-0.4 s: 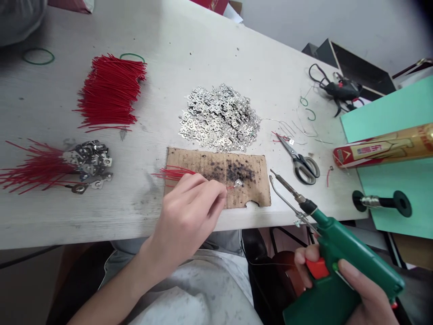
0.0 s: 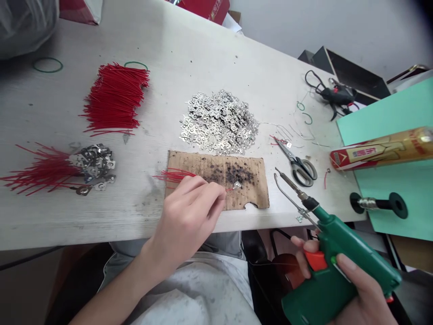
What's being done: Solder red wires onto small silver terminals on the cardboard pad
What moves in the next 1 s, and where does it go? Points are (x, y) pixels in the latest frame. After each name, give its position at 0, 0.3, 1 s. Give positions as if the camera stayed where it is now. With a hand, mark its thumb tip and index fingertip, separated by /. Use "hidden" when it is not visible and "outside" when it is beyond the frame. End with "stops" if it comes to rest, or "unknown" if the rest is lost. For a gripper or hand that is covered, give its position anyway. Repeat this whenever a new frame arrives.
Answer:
green soldering gun: (344, 247) (364, 216) (334, 188)
right hand: (335, 252)/(319, 236) (352, 225)/(339, 206) (336, 192)/(326, 183)

